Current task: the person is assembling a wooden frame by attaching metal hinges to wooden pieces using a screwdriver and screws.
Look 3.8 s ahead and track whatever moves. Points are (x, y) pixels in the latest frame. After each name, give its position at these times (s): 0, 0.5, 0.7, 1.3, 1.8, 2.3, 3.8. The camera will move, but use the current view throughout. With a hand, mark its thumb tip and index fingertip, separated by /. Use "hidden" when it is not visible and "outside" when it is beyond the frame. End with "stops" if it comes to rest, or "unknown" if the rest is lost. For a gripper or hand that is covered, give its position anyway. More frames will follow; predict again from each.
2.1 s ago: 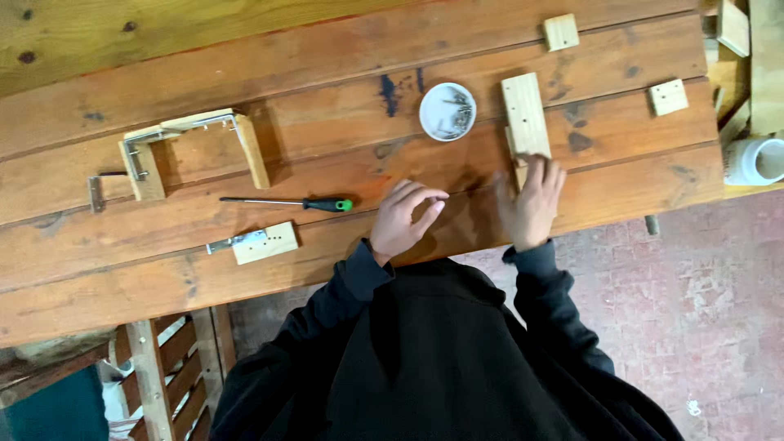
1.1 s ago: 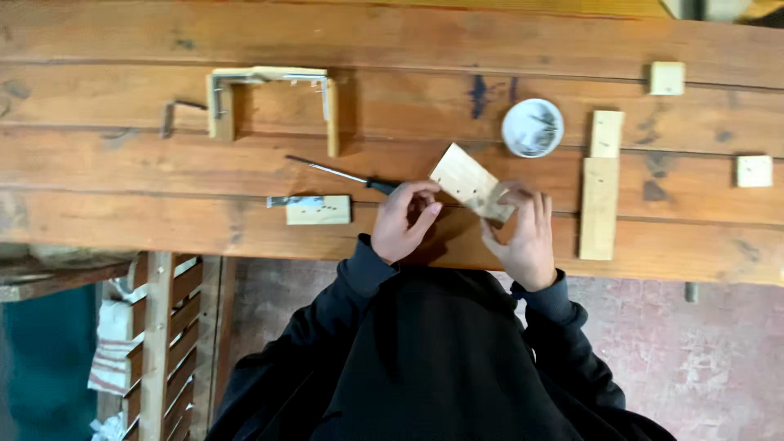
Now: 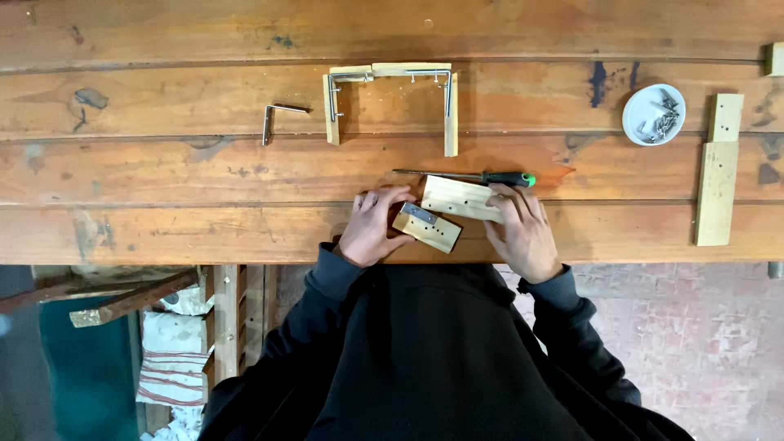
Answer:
short wooden piece with metal bracket attached: (428, 228) (428, 233) (432, 232) (405, 228) (405, 205) (400, 207) (408, 206)
left hand: (416, 242)/(408, 185) (416, 250)/(404, 194) (417, 246)/(402, 188) (409, 185)/(417, 193) (398, 195)/(407, 189) (422, 220)/(424, 172) (418, 217)/(417, 181)
right hand: (489, 221)/(489, 205) (477, 218)/(477, 202) (468, 214)/(454, 205) (441, 210)/(435, 200) (439, 211)/(432, 202) (438, 207)/(434, 198) (441, 210)/(447, 199)

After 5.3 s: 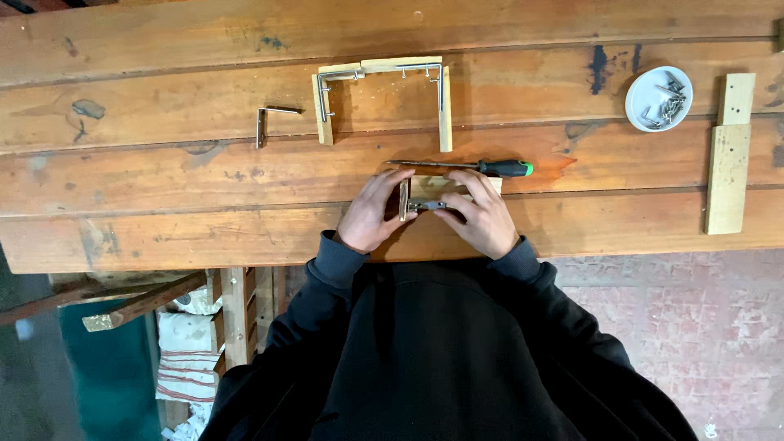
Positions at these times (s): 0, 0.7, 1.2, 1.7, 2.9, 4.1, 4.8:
short wooden piece with metal bracket attached: (404, 200) (392, 199) (382, 195) (381, 195) (377, 195) (377, 195) (340, 187)
small metal screw: hidden hidden hidden hidden hidden (483, 232) (415, 223)
left hand: (417, 214)/(412, 172) (409, 215)/(400, 166) (376, 210)/(359, 174) (380, 216)/(363, 174) (605, 193)/(606, 185) (482, 240)/(483, 237) (344, 218)/(334, 208)
right hand: (436, 208)/(442, 197) (435, 208)/(436, 198) (419, 211)/(422, 200) (415, 217)/(413, 199) (643, 119)/(657, 117) (484, 236)/(478, 224) (418, 228)/(416, 221)

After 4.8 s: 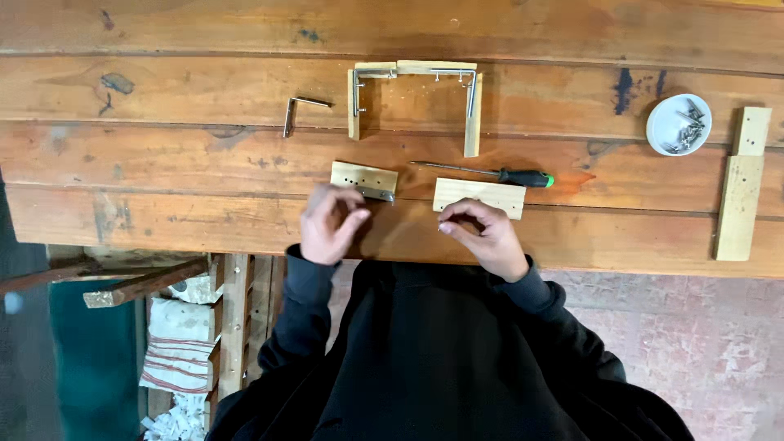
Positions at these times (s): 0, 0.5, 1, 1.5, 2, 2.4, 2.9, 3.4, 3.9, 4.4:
short wooden piece with metal bracket attached: (364, 181) (367, 185) (404, 199) (426, 205) (431, 200) (428, 199) (425, 199) (427, 198) stops
screwdriver with black and green handle: (488, 173) (488, 173) (488, 173) (488, 173) (488, 173) (488, 173) (488, 173) (488, 173) (494, 167) (532, 201)
small metal screw: (439, 222) (432, 216) (482, 211) (467, 209) stops
left hand: (368, 211)/(360, 200) (354, 200)/(340, 163) (420, 223)/(402, 177) (444, 229)/(437, 180) (449, 225)/(442, 175) (435, 231)/(409, 177) (457, 247)/(460, 214) (451, 237)/(460, 206) (452, 238)/(460, 206) (455, 243)/(458, 209)
right hand: (443, 226)/(442, 220) (434, 218)/(434, 211) (489, 211)/(489, 205) (475, 211)/(474, 205) (470, 208)/(469, 202) (466, 207)/(465, 202) (463, 206)/(463, 200) (488, 197)/(485, 189) (531, 175)/(534, 156) (605, 187)/(560, 191)

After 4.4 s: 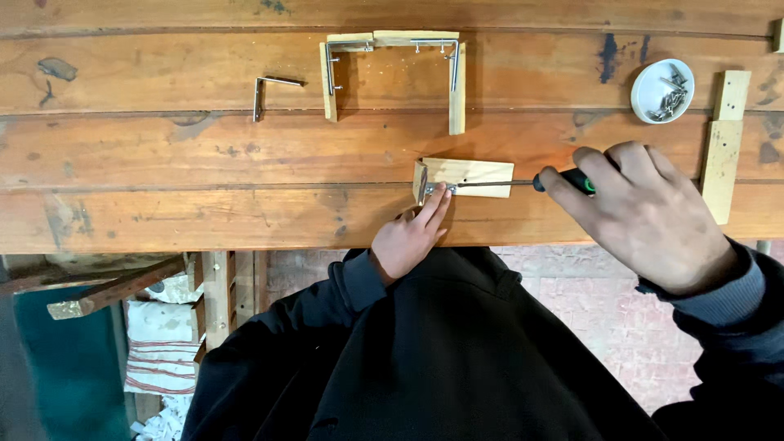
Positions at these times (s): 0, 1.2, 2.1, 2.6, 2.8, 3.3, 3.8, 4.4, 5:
screwdriver with black and green handle: (527, 183) (509, 198) (506, 199) (506, 196) (502, 198) (505, 203) (501, 201) (501, 200) (500, 186)
right hand: (603, 165)/(557, 171) (576, 185)/(537, 198) (563, 198)/(536, 206) (509, 218)/(541, 197) (576, 189)/(497, 183) (554, 205)/(519, 211) (563, 188)/(518, 200) (493, 207)/(536, 203) (512, 178)/(541, 184)

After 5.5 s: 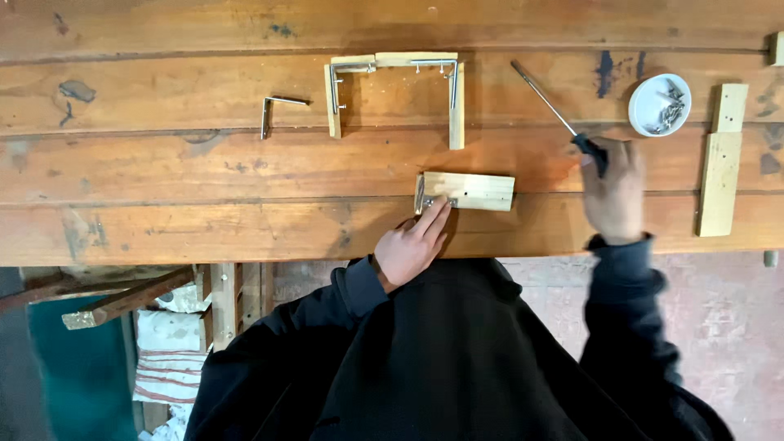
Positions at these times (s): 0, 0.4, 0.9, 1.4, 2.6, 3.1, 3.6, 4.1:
long pale wooden piece with holes: (467, 191) (467, 191) (467, 189) (467, 188) (386, 210) (380, 211) (380, 213) (376, 219)
short wooden piece with metal bracket attached: (419, 194) (417, 189) (421, 180) (418, 181) (337, 173) stops
screwdriver with black and green handle: (568, 127) (541, 135) stops
small metal screw: (453, 202) (453, 202) hidden hidden (379, 212) (374, 204) (374, 208) (366, 214)
left hand: (447, 235)/(451, 207) (445, 233)/(450, 207) (437, 245)/(436, 236) (427, 201)/(406, 191) (341, 191)/(332, 196) (344, 184)/(329, 188) (340, 184)/(328, 179) (331, 187)/(324, 191)
right hand: (588, 157)/(593, 145) (545, 171)/(568, 159) (458, 209)/(453, 196) (458, 208)/(450, 200) (391, 221)/(382, 212) (387, 216)/(383, 199) (399, 216)/(393, 209) (393, 220)/(384, 214)

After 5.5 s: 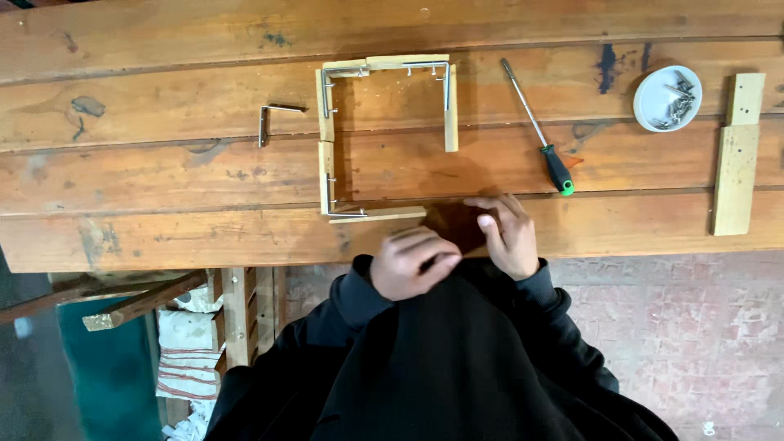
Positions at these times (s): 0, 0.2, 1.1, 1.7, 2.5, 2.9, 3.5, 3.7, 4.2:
long darker wooden piece with holes: (735, 180) (735, 180) (749, 174) (691, 190) (516, 214) stops
left hand: (459, 254)/(462, 255) (509, 259)/(505, 256) (710, 203)/(714, 198) (630, 204)/(631, 177) (477, 232)/(473, 196) (487, 231)/(485, 196) (284, 165)/(286, 164) (265, 144)/(248, 144) (243, 140)/(239, 145)
right hand: (481, 213)/(468, 202) (511, 210)/(497, 203) (711, 196)/outside (688, 212)/(730, 178) (518, 231)/(514, 201) (522, 230)/(517, 197) (465, 182)/(461, 166) (443, 171)/(440, 155) (449, 166)/(443, 154)

